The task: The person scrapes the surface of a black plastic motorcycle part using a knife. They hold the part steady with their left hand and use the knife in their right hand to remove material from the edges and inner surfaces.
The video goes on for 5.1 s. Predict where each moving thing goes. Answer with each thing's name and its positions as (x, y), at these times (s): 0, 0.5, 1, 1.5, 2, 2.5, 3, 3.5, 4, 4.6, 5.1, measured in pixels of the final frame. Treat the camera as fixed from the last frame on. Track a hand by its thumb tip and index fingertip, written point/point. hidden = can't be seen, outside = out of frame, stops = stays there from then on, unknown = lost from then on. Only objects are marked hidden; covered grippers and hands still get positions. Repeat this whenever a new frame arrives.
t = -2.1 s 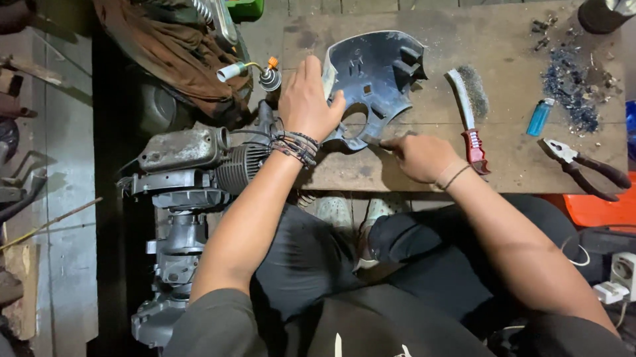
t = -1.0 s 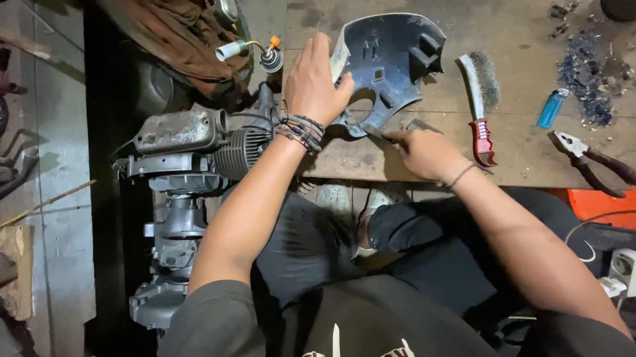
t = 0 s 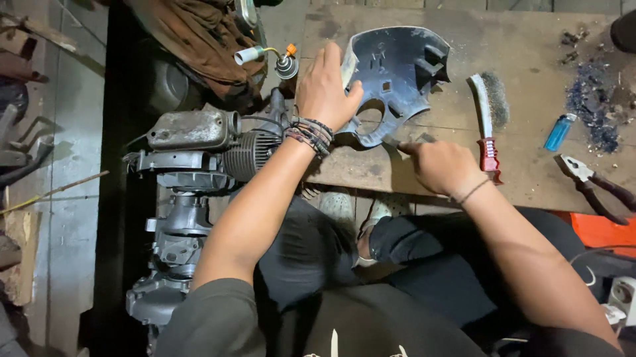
small scraping knife: (396, 144) (390, 139) (392, 137) (394, 142) (396, 146) (395, 141) (393, 132) (401, 134) (408, 132) (407, 126) (403, 126)
right hand: (421, 158)/(399, 145) (417, 157)/(395, 143) (418, 153)/(397, 140) (419, 159)/(398, 143) (417, 159)/(400, 146) (414, 157)/(405, 153) (417, 149)/(419, 161) (427, 148)/(406, 138) (429, 143)/(420, 142) (431, 147)/(412, 130) (429, 151)/(410, 129)

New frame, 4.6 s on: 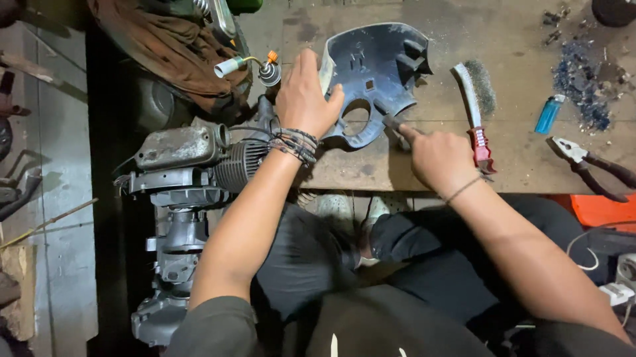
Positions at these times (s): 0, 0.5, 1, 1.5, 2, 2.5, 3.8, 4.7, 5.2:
right hand: (421, 144)/(400, 128) (419, 148)/(398, 128) (413, 145)/(399, 138) (416, 150)/(408, 150) (419, 146)/(406, 138) (420, 143)/(397, 122) (410, 141)/(401, 138) (413, 138)/(394, 121) (415, 144)/(395, 129)

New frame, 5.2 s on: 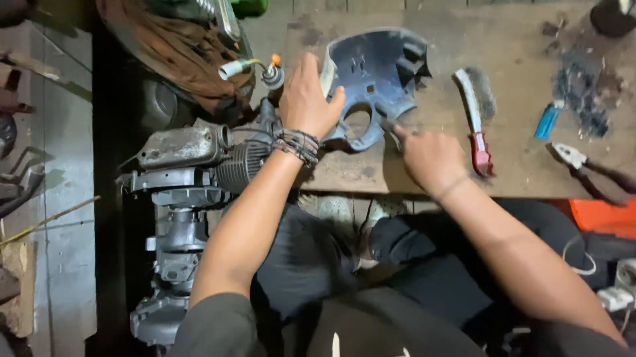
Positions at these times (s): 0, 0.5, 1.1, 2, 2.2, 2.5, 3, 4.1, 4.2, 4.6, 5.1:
small scraping knife: (391, 127) (390, 139) (385, 146) (383, 150) (381, 153) (381, 150) (381, 150) (382, 144) (386, 150) (379, 140) (382, 145)
right hand: (416, 147)/(396, 133) (411, 152)/(409, 156) (416, 161)/(388, 144) (402, 164)/(399, 162) (398, 161)/(395, 159) (406, 164)/(385, 151) (410, 162)/(383, 149) (409, 156)/(398, 155) (413, 156)/(405, 159) (406, 152)/(402, 155) (411, 155)/(400, 154)

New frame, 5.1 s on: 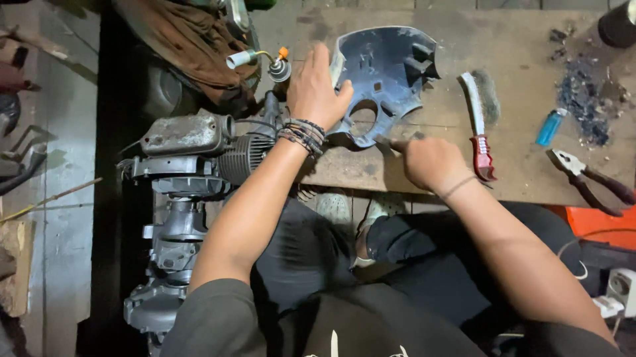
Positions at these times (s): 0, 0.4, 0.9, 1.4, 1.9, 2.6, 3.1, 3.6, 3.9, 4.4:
small scraping knife: (388, 142) (385, 141) (391, 132) (399, 134) (396, 122) (405, 130) (396, 130) (410, 116) (406, 115) (411, 121)
right hand: (415, 154)/(404, 153) (415, 154)/(389, 143) (415, 147)/(414, 155) (424, 146)/(405, 131) (424, 142)/(410, 132) (436, 147)/(412, 130) (427, 146)/(402, 129) (440, 135)/(416, 118) (420, 135)/(412, 122) (434, 134)/(429, 137)

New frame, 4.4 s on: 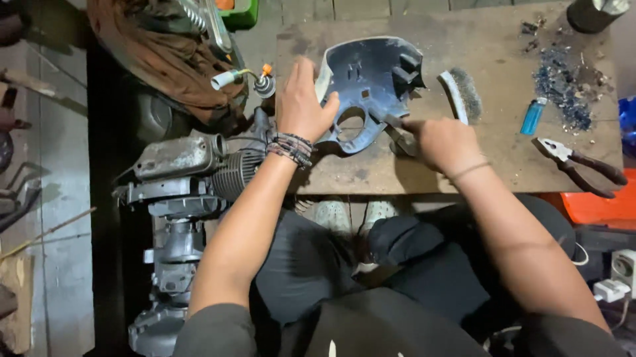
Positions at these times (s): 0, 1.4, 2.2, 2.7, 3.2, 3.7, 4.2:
small scraping knife: (396, 122) (400, 119) (381, 130) (377, 126) (386, 129) (386, 129) (378, 129)
right hand: (420, 133)/(415, 136) (412, 134)/(404, 120) (409, 142)/(392, 134) (407, 142)/(388, 127) (410, 142)/(406, 143) (405, 138)/(399, 139) (402, 142)/(391, 134)

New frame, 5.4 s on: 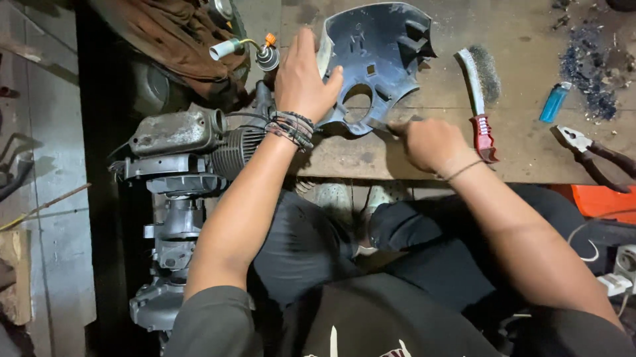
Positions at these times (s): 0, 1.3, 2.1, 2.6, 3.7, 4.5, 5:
small scraping knife: (381, 126) (384, 125) (393, 123) (386, 115) (384, 105) (389, 108) (389, 115)
right hand: (417, 140)/(408, 139) (416, 138)/(410, 141) (416, 129)/(423, 148) (401, 126)/(401, 126) (405, 122)/(397, 116) (400, 116)/(411, 126) (402, 121)/(410, 136)

